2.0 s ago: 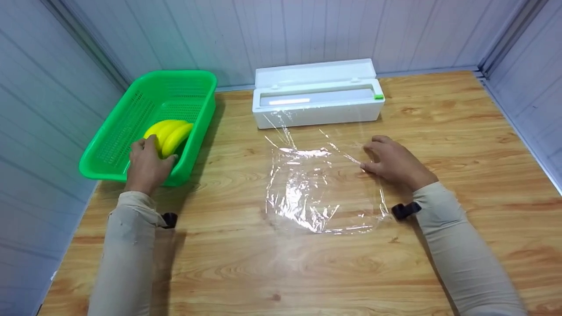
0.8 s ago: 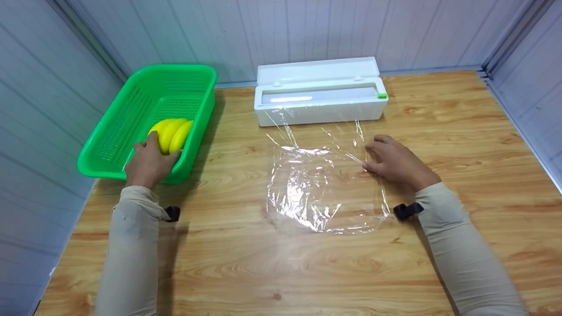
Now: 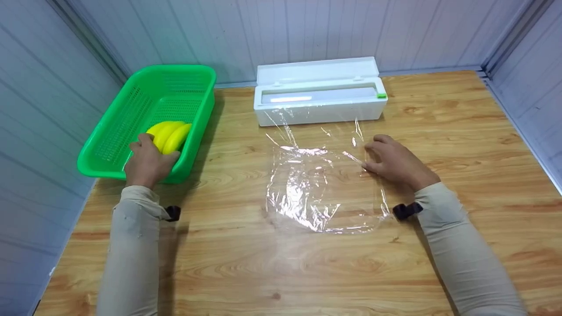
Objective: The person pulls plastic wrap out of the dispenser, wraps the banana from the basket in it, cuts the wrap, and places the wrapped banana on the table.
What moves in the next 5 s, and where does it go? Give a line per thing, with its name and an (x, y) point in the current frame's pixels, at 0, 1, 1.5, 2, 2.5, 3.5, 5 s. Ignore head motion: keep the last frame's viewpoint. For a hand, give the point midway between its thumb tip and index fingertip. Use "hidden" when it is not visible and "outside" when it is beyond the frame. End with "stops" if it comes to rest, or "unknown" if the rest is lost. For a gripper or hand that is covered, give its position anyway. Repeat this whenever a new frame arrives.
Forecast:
yellow banana bunch: (169, 135) (169, 134) (172, 134) (170, 135) (167, 130) (156, 116) (181, 115)
left hand: (159, 142) (161, 133) (163, 135) (163, 139) (154, 136) (141, 129) (161, 126)

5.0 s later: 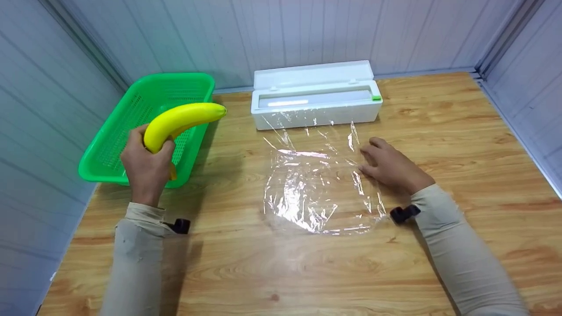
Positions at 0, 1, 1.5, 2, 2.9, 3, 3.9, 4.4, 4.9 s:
yellow banana bunch: (178, 120) (228, 136) (248, 139) (273, 142) (307, 142) (309, 143) (315, 147) (320, 150) (322, 154)
left hand: (159, 131) (211, 141) (231, 143) (256, 146) (288, 146) (290, 146) (293, 151) (298, 155) (301, 159)

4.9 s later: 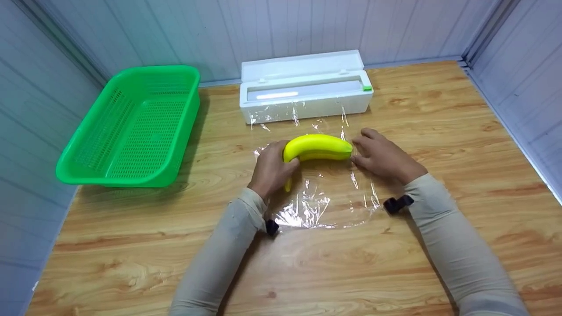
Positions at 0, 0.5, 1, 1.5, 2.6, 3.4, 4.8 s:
left hand: (293, 152) (293, 151) (297, 148) (289, 138) (280, 200) (281, 228) (278, 209)
right hand: (347, 150) (347, 149) (350, 148) (350, 148) (355, 160) (356, 200) (352, 211)

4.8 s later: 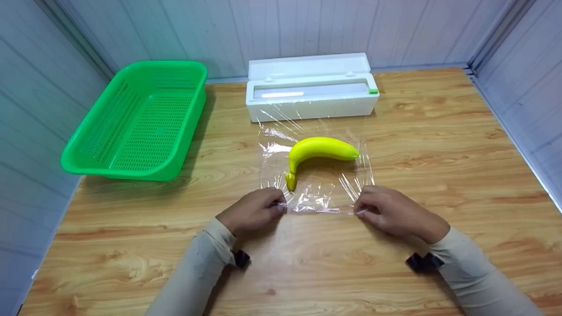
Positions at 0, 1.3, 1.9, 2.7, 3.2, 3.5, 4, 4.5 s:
clear plastic wrap sheet: (316, 167) (318, 160) (319, 156) (321, 156) (319, 153) stops
left hand: (281, 207) (286, 186) (288, 163) (290, 153) (287, 151) (281, 150) (288, 147) (301, 148)
right hand: (354, 211) (356, 187) (353, 167) (354, 158) stops

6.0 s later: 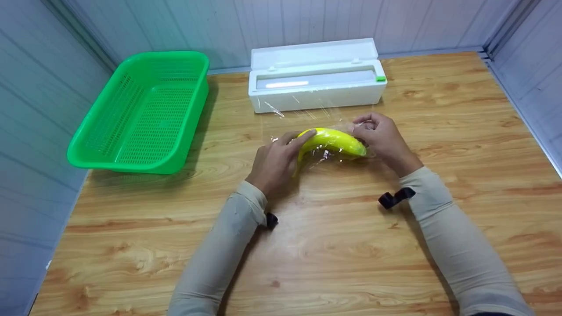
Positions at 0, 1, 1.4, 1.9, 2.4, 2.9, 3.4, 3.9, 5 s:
clear plastic wrap sheet: (321, 139) (326, 135) (322, 136) (322, 137) (322, 136) (326, 134) (328, 131) (329, 127) (327, 127)
left hand: (305, 137) (305, 141) (305, 139) (298, 146) (291, 137) (308, 134) (325, 137) stops
right hand: (350, 124) (356, 117) (350, 123) (350, 125) (350, 125) (351, 125) (354, 124) (354, 130) (358, 140)

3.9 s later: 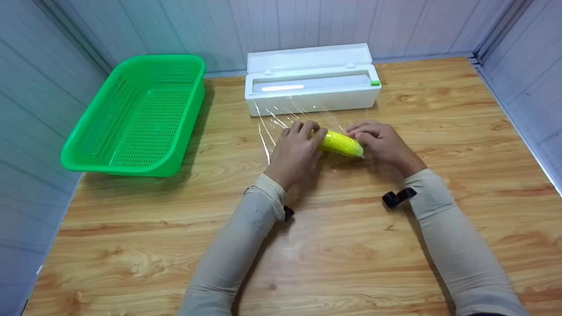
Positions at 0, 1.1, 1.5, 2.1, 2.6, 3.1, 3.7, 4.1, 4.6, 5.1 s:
left hand: (321, 138) (320, 137) (321, 139) (309, 135) (309, 138) (308, 139) (310, 138) (310, 137) (307, 134) (307, 129)
right hand: (349, 133) (353, 143) (352, 145) (354, 148) (358, 148) (361, 143) (363, 142) (356, 139) (353, 138) (352, 136)

